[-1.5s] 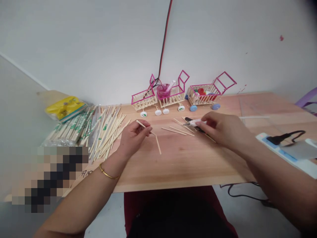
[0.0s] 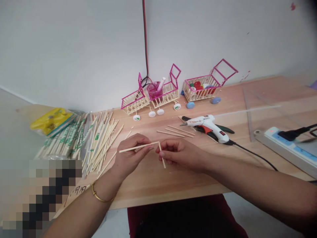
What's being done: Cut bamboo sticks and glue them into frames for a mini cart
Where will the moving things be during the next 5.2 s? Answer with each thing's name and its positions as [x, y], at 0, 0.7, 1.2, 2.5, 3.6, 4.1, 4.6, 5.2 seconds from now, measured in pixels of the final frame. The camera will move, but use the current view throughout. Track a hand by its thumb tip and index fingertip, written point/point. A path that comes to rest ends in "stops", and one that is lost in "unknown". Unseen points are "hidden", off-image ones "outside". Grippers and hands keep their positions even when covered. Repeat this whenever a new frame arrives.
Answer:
long bamboo stick: [139, 147] [139, 145] [140, 146] [140, 146] [139, 142] [140, 142] [144, 140] [144, 139]
short bamboo stick: [162, 155] [162, 156] [162, 155] [163, 155] [159, 155] [160, 155] [161, 148] [162, 148]
left hand: [152, 146]/[150, 145] [153, 145]/[151, 147] [153, 145]/[152, 146] [153, 146]/[151, 147] [151, 146]/[147, 141] [152, 147]/[147, 142] [158, 154]/[158, 144] [149, 141]/[150, 143]
right hand: [159, 155]/[157, 156] [159, 155]/[159, 157] [159, 155]/[161, 159] [160, 155]/[164, 160] [159, 155]/[159, 157] [159, 156]/[163, 159] [163, 150]/[161, 153] [164, 149]/[159, 149]

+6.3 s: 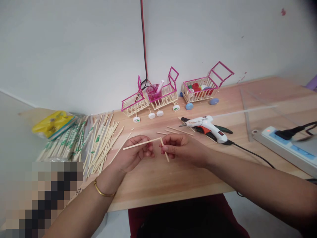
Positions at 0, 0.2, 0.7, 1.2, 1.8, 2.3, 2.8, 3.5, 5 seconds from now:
long bamboo stick: [142, 143] [140, 154] [140, 147] [142, 141] stops
short bamboo stick: [165, 150] [165, 153] [164, 152] [160, 152] [159, 152] [159, 153] [159, 155] [158, 157] [157, 158]
left hand: [150, 141]/[150, 144] [150, 145]/[151, 149] [154, 149]/[150, 142] [150, 143]/[149, 141] stops
right hand: [162, 149]/[161, 150] [161, 151]/[159, 153] [160, 150]/[159, 152] [160, 154]/[161, 154] [160, 155]/[160, 153] [160, 156]/[160, 154] [160, 155]/[161, 155] [160, 155]/[162, 157] [160, 156]/[162, 158]

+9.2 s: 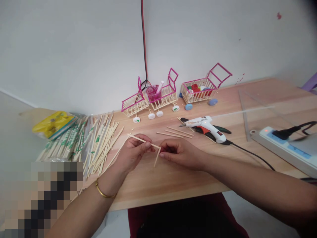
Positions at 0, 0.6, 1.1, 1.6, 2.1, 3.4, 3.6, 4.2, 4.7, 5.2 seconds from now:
short bamboo stick: [157, 157] [158, 157] [158, 155] [158, 156] [158, 157] [158, 160] [158, 159] [158, 150] [157, 158] [158, 158]
left hand: [151, 144]/[149, 142] [152, 145]/[150, 143] [154, 147]/[152, 145] [154, 148]/[152, 146] [155, 148]/[152, 144] [157, 150]/[154, 147] [156, 149]/[153, 147] [152, 146]/[152, 147] [154, 146]/[153, 148] [155, 147]/[154, 147]

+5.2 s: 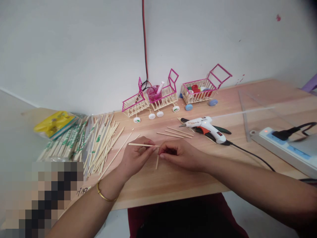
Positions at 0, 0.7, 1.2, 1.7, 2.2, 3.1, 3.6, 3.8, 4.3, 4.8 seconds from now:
long bamboo stick: [144, 145] [144, 146] [145, 143] [144, 142] [143, 140] [137, 135] [137, 135] [129, 131] [124, 130] [139, 138]
short bamboo stick: [158, 158] [158, 159] [154, 153] [154, 149] [153, 150] [150, 151] [151, 148] [145, 141] [140, 137] [140, 132]
left hand: [156, 147]/[154, 147] [156, 147]/[155, 148] [154, 145]/[153, 146] [153, 145]/[153, 146] [151, 143]/[150, 144] [146, 137]/[144, 137] [146, 136]/[144, 137] [137, 131]/[136, 132] [133, 129]/[131, 130] [150, 140]/[149, 139]
right hand: [162, 157]/[161, 160] [162, 157]/[161, 160] [161, 157]/[163, 161] [161, 162]/[162, 165] [176, 130]/[185, 149] [188, 116]/[192, 133] [212, 104]/[195, 97] [208, 108]/[213, 87] [194, 110]/[196, 93] [161, 146]/[159, 129]

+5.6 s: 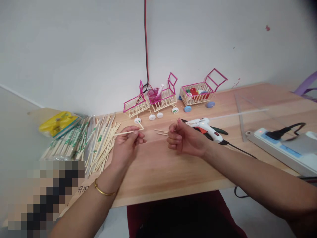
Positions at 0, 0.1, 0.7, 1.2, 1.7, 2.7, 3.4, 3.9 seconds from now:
long bamboo stick: [129, 132] [136, 136] [150, 140] [144, 136] [138, 133] [151, 141] [170, 132] [171, 130]
short bamboo stick: [141, 124] [142, 125] [150, 127] [144, 122] [140, 119] [151, 123] [136, 143] [136, 143]
left hand: [140, 132]/[138, 129] [145, 134]/[144, 132] [160, 147]/[158, 147] [151, 141]/[150, 146] [145, 136]/[145, 141] [157, 149]/[157, 151] [161, 155]/[162, 159] [125, 123]/[124, 130]
right hand: [176, 118]/[173, 131] [175, 120]/[171, 133] [169, 131]/[157, 142] [171, 125]/[170, 141] [170, 129]/[176, 148] [164, 132]/[163, 136] [175, 119]/[175, 124] [177, 117]/[177, 122]

